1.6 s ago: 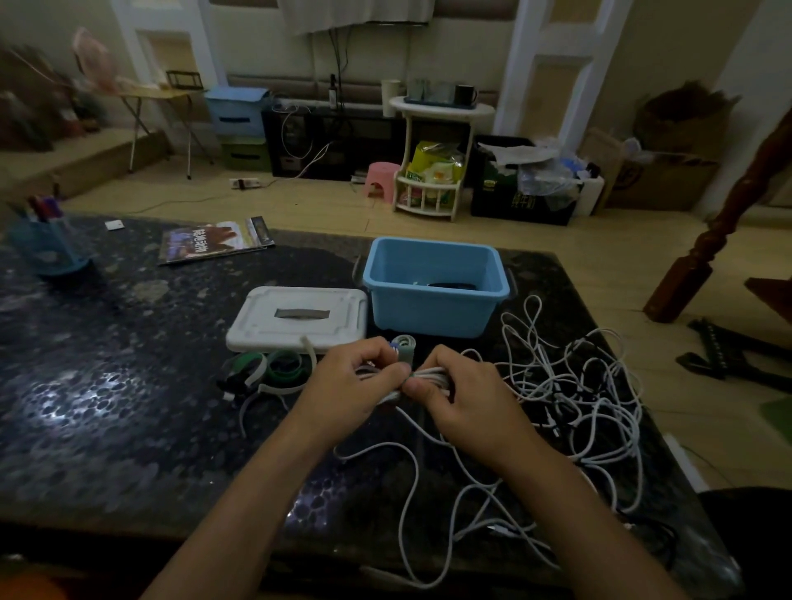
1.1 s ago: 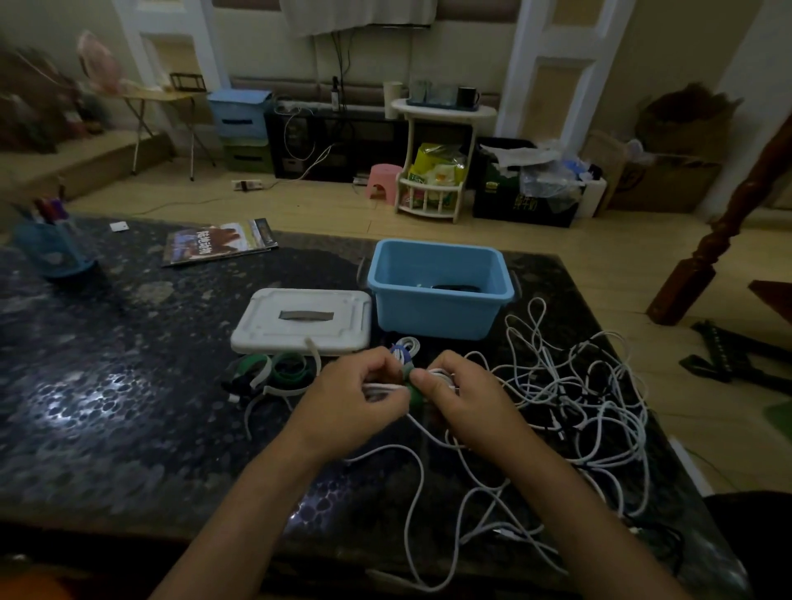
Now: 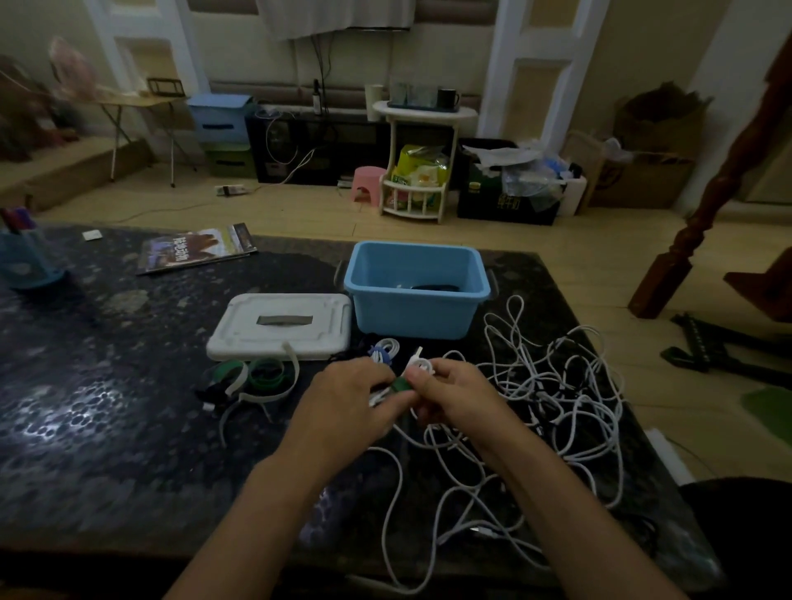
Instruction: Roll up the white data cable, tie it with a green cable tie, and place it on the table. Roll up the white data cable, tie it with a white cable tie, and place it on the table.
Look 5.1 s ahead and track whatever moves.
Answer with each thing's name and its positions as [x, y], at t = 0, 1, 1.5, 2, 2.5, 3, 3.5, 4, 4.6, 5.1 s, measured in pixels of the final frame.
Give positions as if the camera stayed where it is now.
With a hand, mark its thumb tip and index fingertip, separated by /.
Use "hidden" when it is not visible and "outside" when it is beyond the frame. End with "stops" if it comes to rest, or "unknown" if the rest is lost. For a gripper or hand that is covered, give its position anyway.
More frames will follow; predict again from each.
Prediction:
coiled white cable with green tie: [401, 382] [419, 359] [416, 366] [421, 363] [419, 355] [416, 361] [408, 361] stops
white data cable: [394, 501] [394, 501] [394, 501] [394, 501] [394, 501] [394, 501] [398, 511] [400, 476] [328, 302] [363, 273]
left hand: [417, 395]/[389, 398] [419, 365]/[401, 352] [411, 368]/[395, 369] [427, 365]/[410, 351] [409, 357]/[410, 350] [414, 356]/[418, 344] [441, 520]/[418, 494] [402, 488]/[391, 480] [287, 306]/[311, 310] [262, 333]/[278, 340]
right hand: [406, 371]/[404, 387] [461, 354]/[451, 357] [458, 371]/[448, 374] [463, 365]/[452, 366] [452, 392]/[447, 391] [454, 471]/[450, 435] [450, 361]/[460, 364] [473, 381]/[475, 354] [409, 407]/[416, 389] [456, 339]/[461, 355]

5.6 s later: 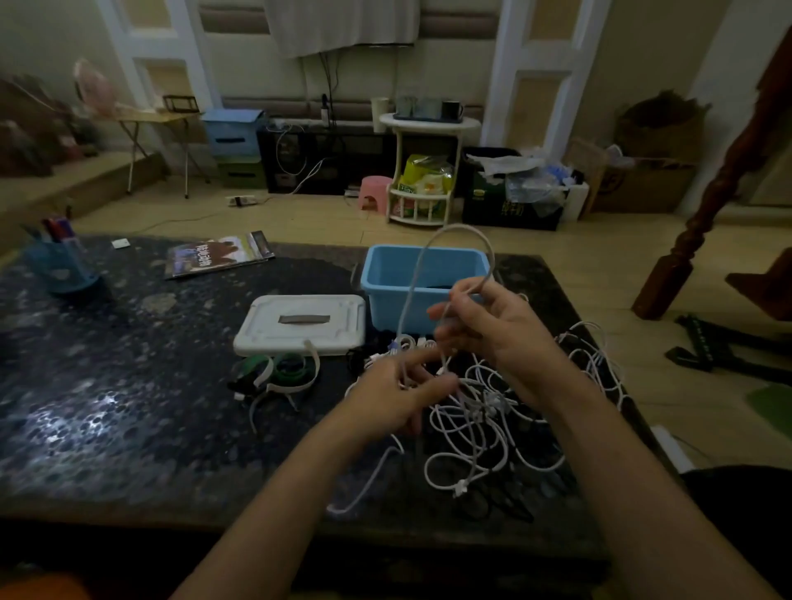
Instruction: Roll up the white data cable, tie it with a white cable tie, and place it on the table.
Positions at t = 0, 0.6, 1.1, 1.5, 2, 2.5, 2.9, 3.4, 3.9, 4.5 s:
white data cable: [418, 272] [368, 327] [359, 356] [381, 344] [348, 333] [315, 371] [328, 389] [371, 355] [357, 335] [360, 342]
left hand: [455, 377]/[463, 357] [362, 306]/[370, 329] [356, 335]/[370, 369] [371, 326]/[353, 271] [363, 290]/[368, 302] [285, 281]/[305, 321] [311, 298]/[336, 333] [375, 327]/[404, 343] [344, 316]/[357, 353] [378, 320]/[389, 329]
right hand: [454, 295]/[449, 299] [422, 379]/[419, 359] [395, 373]/[394, 366] [422, 322]/[408, 316] [367, 321]/[353, 336] [367, 382]/[383, 393] [372, 363]/[371, 367] [377, 352]/[421, 362] [405, 337]/[413, 366] [363, 356]/[370, 387]

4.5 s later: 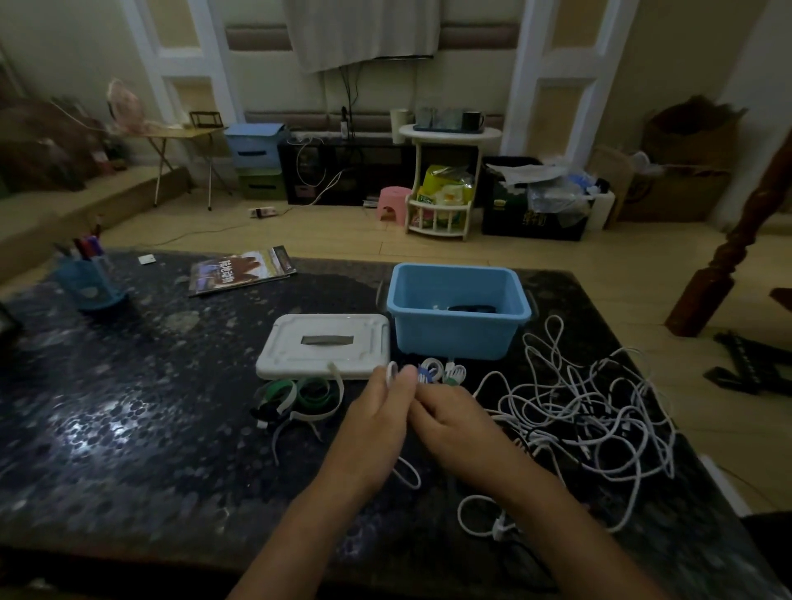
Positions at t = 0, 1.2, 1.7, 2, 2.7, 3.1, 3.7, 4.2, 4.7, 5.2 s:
white data cable: [392, 377] [396, 409] [383, 375] [390, 374] [366, 397] [355, 360] [381, 378] [375, 374] [382, 378] [385, 374]
left hand: [413, 357]/[424, 364] [394, 353]/[421, 389] [396, 354]/[387, 398] [399, 350]/[418, 378] [362, 338]/[394, 372] [371, 338]/[396, 369] [394, 356]/[416, 394] [392, 350]/[385, 398] [399, 350]/[420, 398] [391, 343]/[390, 403]
right hand: [396, 393]/[404, 429] [425, 376]/[431, 409] [439, 379]/[437, 405] [409, 379]/[403, 405] [369, 439]/[369, 443] [399, 437]/[414, 439] [402, 418]/[438, 426] [424, 391]/[436, 415] [407, 376]/[398, 387] [420, 374]/[393, 367]

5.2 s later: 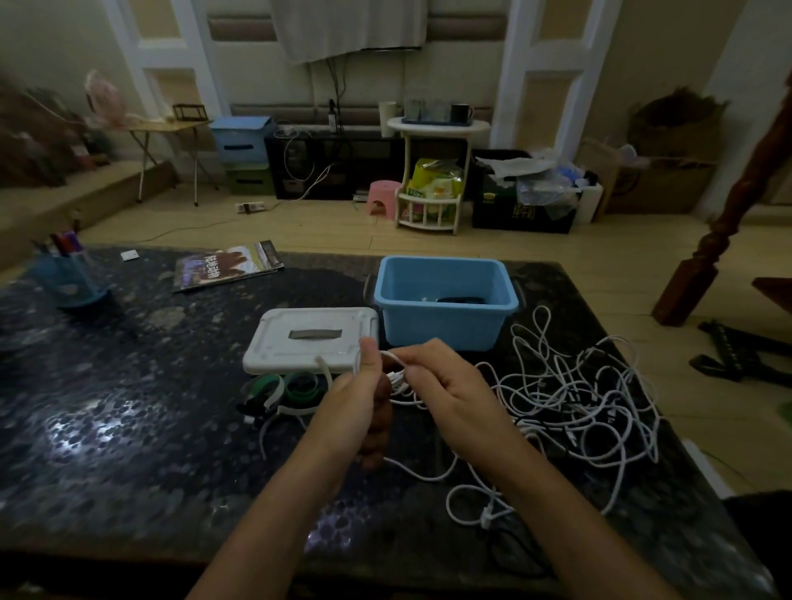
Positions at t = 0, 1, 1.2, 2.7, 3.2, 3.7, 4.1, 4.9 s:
white data cable: [370, 365] [385, 366] [376, 384] [378, 374] [354, 361] [367, 365] [321, 345] [367, 369]
left hand: [375, 333]/[375, 393] [405, 353]/[443, 383] [367, 338]/[393, 388] [398, 361]/[383, 402] [370, 335]/[372, 384] [393, 347]/[399, 392] [337, 317]/[357, 361] [385, 352]/[397, 399]
right hand: [405, 364]/[378, 357] [388, 394]/[387, 375] [374, 399]/[395, 387] [416, 379]/[433, 396] [394, 388]/[389, 397] [373, 404]/[376, 410] [352, 440]/[354, 442] [412, 375]/[447, 400]

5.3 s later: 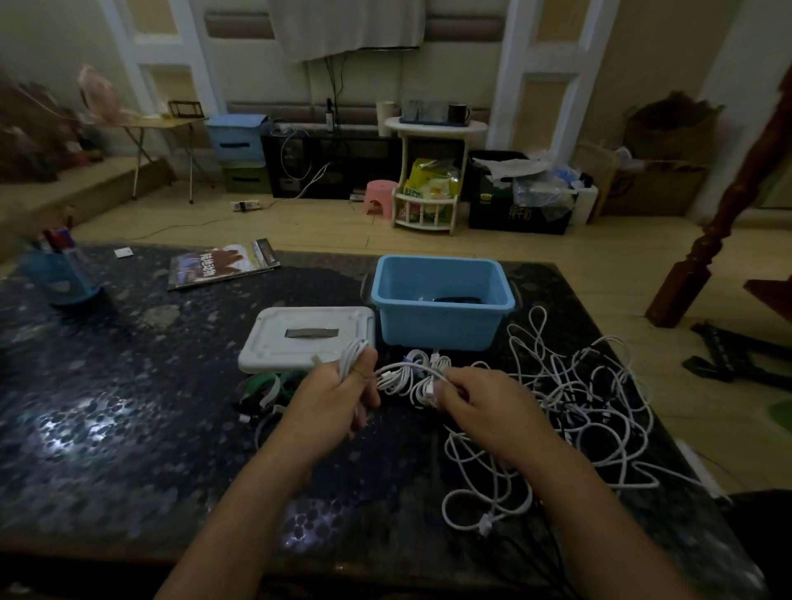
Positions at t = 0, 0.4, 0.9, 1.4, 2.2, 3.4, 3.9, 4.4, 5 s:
white data cable: [354, 360] [369, 369] [357, 358] [371, 366] [356, 344] [371, 355] [368, 358] [327, 347] [345, 349]
left hand: [375, 343]/[376, 401] [390, 364]/[390, 403] [381, 334]/[379, 379] [384, 349]/[390, 396] [380, 329]/[375, 372] [390, 343]/[388, 379] [400, 333]/[397, 388] [332, 313]/[354, 363] [358, 317]/[393, 366]
right hand: [434, 380]/[452, 405] [438, 355]/[418, 378] [409, 377]/[386, 380] [380, 406]/[378, 406] [365, 442]/[369, 436] [410, 355]/[416, 384] [390, 372]/[389, 397] [373, 413]/[379, 428] [391, 426]/[393, 442]

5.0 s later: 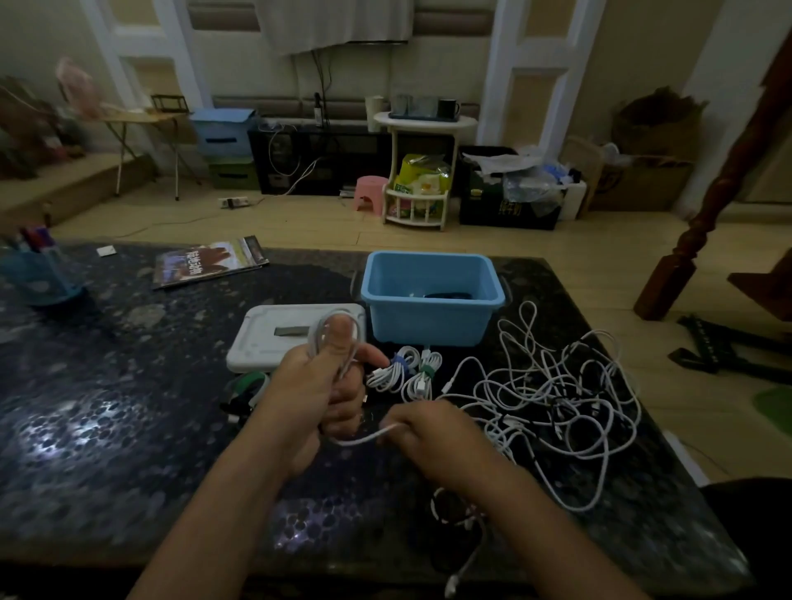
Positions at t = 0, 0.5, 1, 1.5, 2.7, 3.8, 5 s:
white data cable: [334, 346] [371, 361] [359, 369] [362, 364] [355, 353] [361, 359] [385, 393]
left hand: [346, 314]/[382, 364] [395, 350]/[397, 388] [383, 350]/[385, 393] [382, 351]/[371, 399] [380, 339]/[385, 375] [381, 348]/[377, 387] [398, 416]/[385, 390]
right hand: [382, 424]/[384, 439] [384, 391]/[394, 404] [418, 362]/[406, 377] [381, 379]/[384, 397] [363, 388]/[369, 394] [384, 396]/[379, 376] [391, 373]/[399, 399]

